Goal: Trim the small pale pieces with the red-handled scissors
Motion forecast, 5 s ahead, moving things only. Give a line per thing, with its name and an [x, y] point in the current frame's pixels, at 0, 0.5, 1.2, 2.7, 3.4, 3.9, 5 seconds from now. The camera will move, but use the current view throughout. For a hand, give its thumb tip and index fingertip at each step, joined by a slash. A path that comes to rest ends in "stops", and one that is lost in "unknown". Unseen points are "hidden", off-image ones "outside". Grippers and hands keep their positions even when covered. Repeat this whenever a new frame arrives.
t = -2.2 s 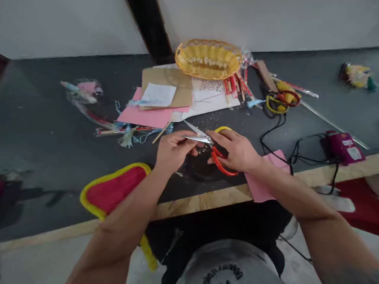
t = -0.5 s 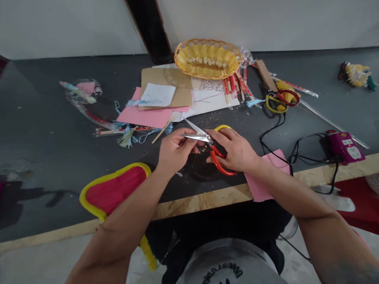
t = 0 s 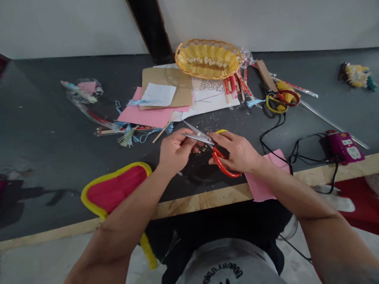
scissors with red and yellow handles: [214, 147] [231, 117] [236, 119] stops
short pale wooden stick: [197, 138] [192, 127] [209, 144] [193, 128] [193, 128] [205, 138] [207, 141]
left hand: [202, 134]/[199, 143] [196, 128]/[194, 131] [207, 144]/[211, 144] [196, 132]/[196, 125] [195, 131]/[195, 124] [209, 140]/[209, 138] [211, 143]/[207, 141]
right hand: [207, 163]/[206, 136] [228, 130]/[230, 109] [210, 145]/[212, 150] [219, 134]/[211, 133] [209, 141]/[206, 139] stops

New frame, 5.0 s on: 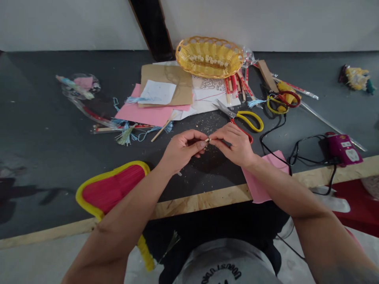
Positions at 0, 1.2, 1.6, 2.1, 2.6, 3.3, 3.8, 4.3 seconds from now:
scissors with red and yellow handles: [237, 118] [233, 113] [214, 138] [215, 138] [215, 139] [234, 116] stops
short pale wooden stick: [207, 140] [193, 129] [193, 132] [193, 132] [192, 133] [199, 130] stops
left hand: [211, 143]/[207, 141] [198, 131]/[194, 127] [195, 133]/[192, 131] [198, 133]/[192, 131] [195, 132]/[192, 130] [201, 134]/[200, 131] stops
right hand: [211, 139]/[208, 141] [229, 130]/[234, 101] [214, 152]/[209, 124] [214, 152]/[208, 125] [214, 150]/[209, 129] [234, 124]/[228, 123] [211, 141]/[206, 139] [214, 136]/[206, 138]

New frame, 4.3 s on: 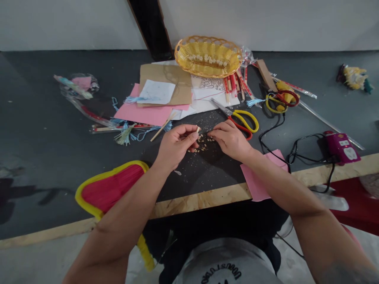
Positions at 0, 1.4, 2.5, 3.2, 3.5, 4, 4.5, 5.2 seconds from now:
scissors with red and yellow handles: [233, 116] [233, 116] [233, 116] [234, 106] [224, 125] [213, 137] [210, 138] [210, 139]
short pale wooden stick: [198, 129] [208, 141] [198, 131] [195, 128] [193, 126] [196, 131] stops
left hand: [202, 134]/[200, 130] [211, 144]/[210, 144] [200, 132]/[199, 132] [199, 130]/[197, 130] [198, 128]/[194, 130] [199, 133]/[196, 131] [195, 133]/[194, 131] [195, 134]/[194, 134]
right hand: [214, 135]/[206, 137] [209, 141]/[210, 142] [212, 139]/[209, 143] [235, 120]/[240, 103] [217, 148]/[221, 109] [213, 155]/[207, 128] stops

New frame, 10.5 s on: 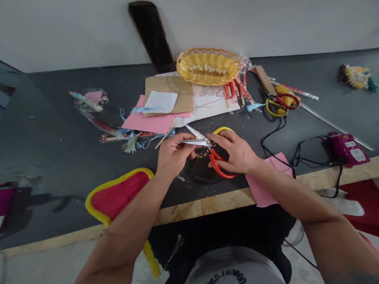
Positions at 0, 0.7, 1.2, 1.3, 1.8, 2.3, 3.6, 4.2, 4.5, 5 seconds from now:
scissors with red and yellow handles: [212, 146] [211, 146] [212, 146] [212, 145] [211, 146] [213, 148] [236, 121] stops
short pale wooden stick: [196, 140] [196, 140] [196, 139] [196, 139] [197, 141] [196, 141] [211, 147] [209, 146] [200, 139] [209, 144]
left hand: [200, 141]/[197, 142] [201, 142]/[198, 141] [199, 139]/[197, 141] [200, 140]/[196, 140] [200, 141]/[198, 141] [198, 140]/[198, 145] [206, 148]/[210, 149] [206, 145]/[206, 146] [198, 139]/[201, 138] [207, 146]/[207, 144]
right hand: [209, 164]/[206, 137] [210, 164]/[205, 136] [209, 162]/[207, 137] [208, 162]/[206, 136] [209, 163]/[206, 136] [209, 168]/[204, 140] [211, 148]/[213, 152] [212, 150]/[213, 151] [217, 143]/[212, 145] [215, 144]/[209, 142]

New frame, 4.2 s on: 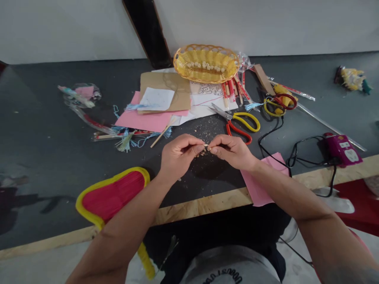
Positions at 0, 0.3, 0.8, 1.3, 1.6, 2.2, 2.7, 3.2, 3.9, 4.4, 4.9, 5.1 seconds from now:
short pale wooden stick: [206, 145] [197, 138] [206, 143] [207, 142] [209, 140] [190, 131] [194, 132] [200, 137] [207, 146] [207, 147] [200, 141] [195, 135]
left hand: [203, 145]/[203, 146] [195, 138]/[198, 137] [204, 146]/[204, 144] [197, 140]/[203, 138] [199, 141]/[204, 141] [187, 133]/[190, 132] [192, 136]/[194, 134] [204, 140]/[201, 140] [211, 147]/[209, 149] [211, 149]/[209, 149] [205, 142]/[202, 143] [198, 137]/[196, 136]
right hand: [209, 150]/[210, 151] [214, 142]/[209, 145] [213, 144]/[206, 141] [213, 142]/[210, 145] [214, 137]/[209, 141] [216, 136]/[210, 138] [211, 140]/[206, 142] [211, 138]/[210, 142] [209, 144]/[209, 147] stops

